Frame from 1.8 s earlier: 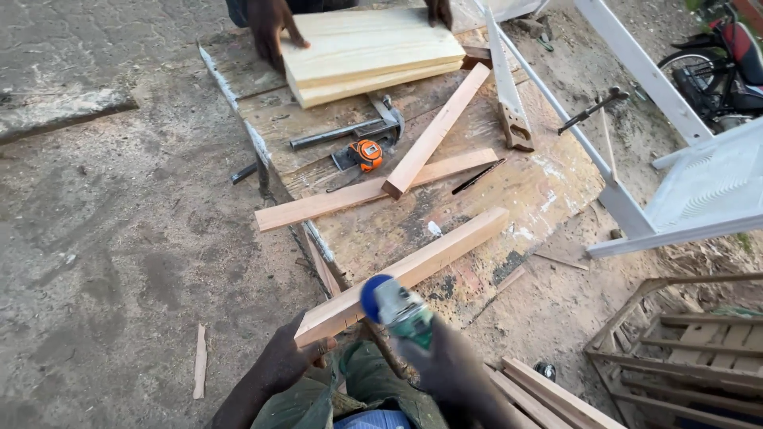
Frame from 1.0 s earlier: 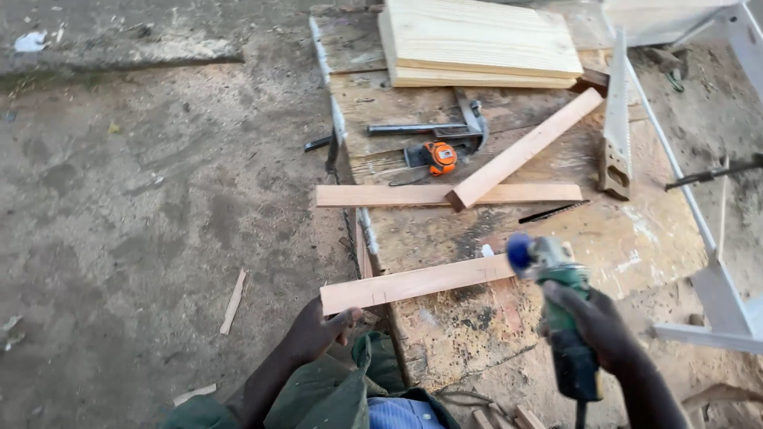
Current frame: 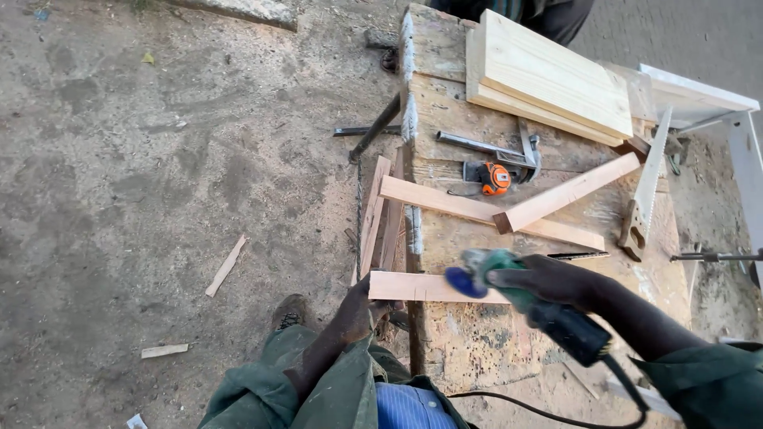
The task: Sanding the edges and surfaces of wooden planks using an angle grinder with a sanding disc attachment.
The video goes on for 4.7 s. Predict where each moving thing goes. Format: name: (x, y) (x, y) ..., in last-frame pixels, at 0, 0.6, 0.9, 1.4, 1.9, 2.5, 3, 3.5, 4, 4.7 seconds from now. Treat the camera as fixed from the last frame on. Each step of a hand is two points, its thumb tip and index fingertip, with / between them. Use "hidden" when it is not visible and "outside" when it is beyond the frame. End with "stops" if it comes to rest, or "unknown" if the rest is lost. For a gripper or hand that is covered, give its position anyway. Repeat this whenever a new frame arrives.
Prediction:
green angle grinder with blue sanding disc: (522, 292) (572, 343) (576, 372) (490, 365) (425, 349) (531, 346) (444, 346) (534, 339) (448, 355) (432, 340)
wooden plank with angled end and pencil marks: (477, 290) (501, 289) (486, 288) (482, 295) (478, 286) (478, 288) (484, 289) stops
left hand: (414, 296)/(403, 270) (421, 282)/(401, 271) (403, 280)/(400, 297) (366, 279)/(377, 292) (388, 284)/(393, 297) (389, 278)/(395, 293) (389, 278)/(393, 292) (393, 278)/(398, 293) (390, 281)/(395, 287) (391, 282)/(389, 295)
right hand: (486, 281)/(509, 298) (562, 335)/(556, 336) (564, 363)/(553, 364) (470, 364)/(471, 366) (404, 359)/(418, 342) (501, 332)/(511, 342) (415, 356)/(435, 348) (508, 334)/(518, 336) (429, 363)/(433, 358) (415, 350)/(428, 338)

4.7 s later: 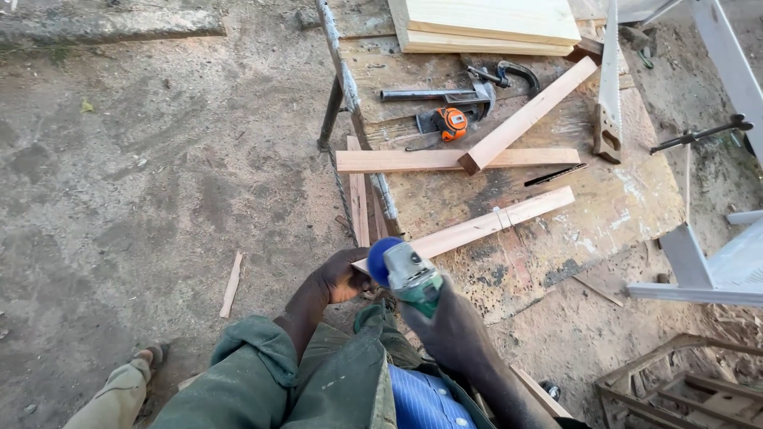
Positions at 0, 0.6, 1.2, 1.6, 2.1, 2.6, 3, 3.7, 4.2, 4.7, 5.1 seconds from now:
green angle grinder with blue sanding disc: (420, 293) (557, 261) (498, 270) (586, 221) (498, 269) (584, 217) (458, 293) (537, 265) (543, 273) (576, 284) (457, 323)
wooden plank with angled end and pencil marks: (467, 231) (472, 228) (458, 239) (451, 241) (458, 236) (456, 240) (441, 253) (459, 248) (458, 249) (473, 243) (480, 242)
left hand: (376, 252)/(378, 264) (381, 245)/(389, 259) (366, 264)/(378, 275) (367, 264)/(379, 276) (385, 264)/(388, 277) (383, 258)/(384, 279) (356, 292)/(366, 279) (387, 253)/(380, 276) (382, 264)/(383, 277) (397, 252)/(398, 278) (407, 242)/(404, 258)
right hand: (405, 307)/(417, 293) (523, 260)/(542, 265) (482, 283)/(489, 281) (566, 222)/(570, 224) (484, 283)/(495, 269) (565, 217)/(566, 216) (444, 309)/(459, 290) (509, 272)/(524, 268) (525, 279)/(527, 283) (561, 284)/(556, 283) (439, 339)/(452, 312)

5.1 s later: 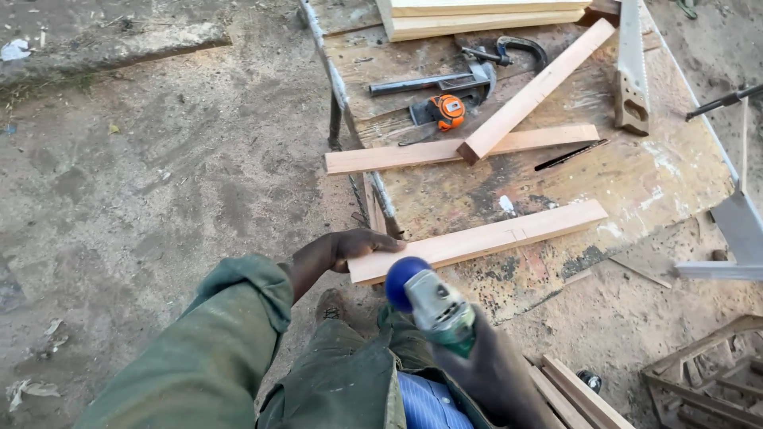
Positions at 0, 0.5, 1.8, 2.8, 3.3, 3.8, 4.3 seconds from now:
green angle grinder with blue sanding disc: (452, 330) (440, 324) (479, 305) (574, 253) (605, 248) (429, 318) (626, 243)
wooden plank with angled end and pencil marks: (479, 241) (477, 244) (463, 231) (468, 235) (470, 240) stops
left hand: (401, 246)/(402, 261) (403, 249)/(402, 265) (390, 247)/(406, 275) (395, 252)/(403, 271) (388, 255)/(399, 280) (391, 254)/(403, 275) (388, 254)/(391, 275)
right hand: (432, 349)/(447, 318) (422, 343)/(442, 323) (451, 321)/(460, 300) (542, 255)/(557, 257) (585, 244)/(585, 240) (409, 337)/(425, 313) (604, 234)/(616, 245)

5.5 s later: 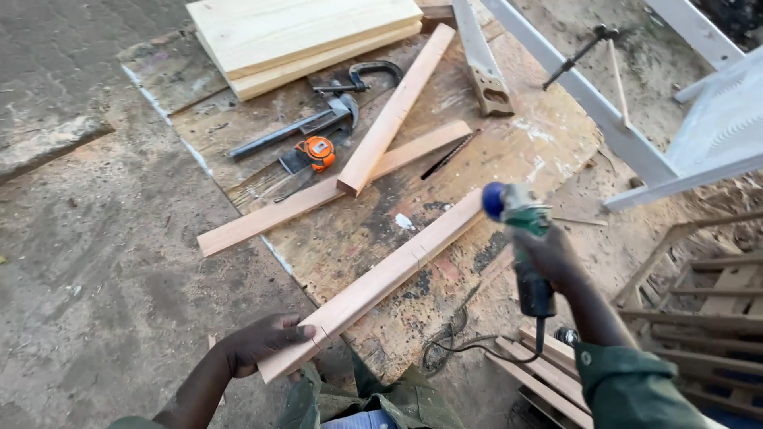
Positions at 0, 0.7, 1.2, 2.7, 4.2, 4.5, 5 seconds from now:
green angle grinder with blue sanding disc: (528, 235) (503, 272) (543, 313) (575, 278) outside outside outside
wooden plank with angled end and pencil marks: (384, 278) (386, 283) (402, 271) (387, 284) hidden (508, 318) (474, 319)
left hand: (312, 328)/(326, 333) (320, 324)/(317, 336) (312, 335)/(307, 309) (284, 317)/(295, 339) (498, 329)/(487, 314) (492, 331)/(498, 307) (452, 329)/(455, 311)
right hand: (509, 236)/(513, 236) (480, 272)/(483, 284) (533, 305)/(529, 302) (567, 258)/(565, 266) outside outside outside

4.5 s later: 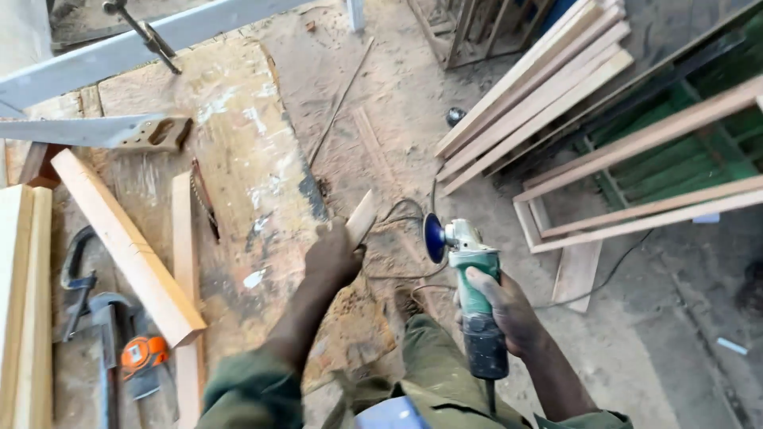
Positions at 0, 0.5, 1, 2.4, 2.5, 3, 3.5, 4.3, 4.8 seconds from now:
green angle grinder with blue sanding disc: (478, 288) (492, 313) (436, 277) (417, 264) (417, 272) (418, 263) (418, 272) (417, 265) (419, 278)
wooden plank with angled end and pencil marks: (356, 226) (356, 250) (365, 243) stops
left hand: (362, 246)/(346, 230) (357, 274)/(343, 265) (357, 233)/(344, 257) stops
right hand: (469, 272)/(459, 280) (493, 293)/(473, 302) (424, 259)/(420, 273) (407, 251)/(400, 264) (407, 256)/(402, 270) (408, 249)/(401, 262) (407, 260)/(403, 272) (408, 250)/(402, 263) (410, 267)/(403, 275)

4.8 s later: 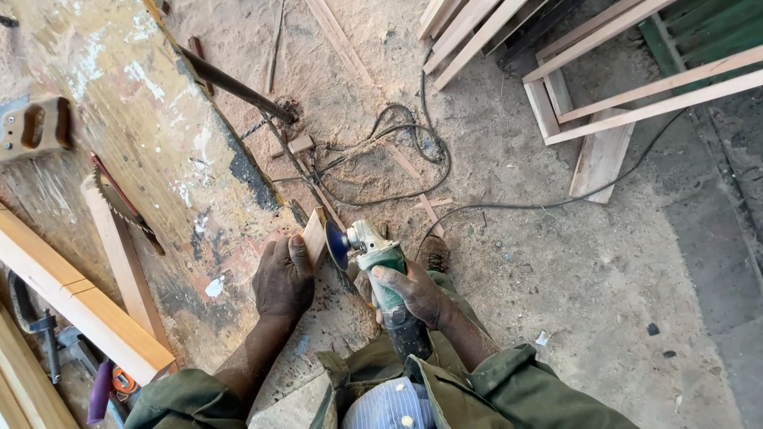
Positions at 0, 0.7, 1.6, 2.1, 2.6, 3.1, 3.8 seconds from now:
green angle grinder with blue sanding disc: (389, 281) (390, 280) (385, 277) (384, 265) (386, 274) (382, 266) (387, 271)
right hand: (376, 271)/(370, 278) (378, 268)/(374, 277) (371, 268)/(365, 276) (368, 254)/(365, 264) (368, 263)/(368, 274) (364, 254)/(361, 268) (372, 261)/(369, 274)

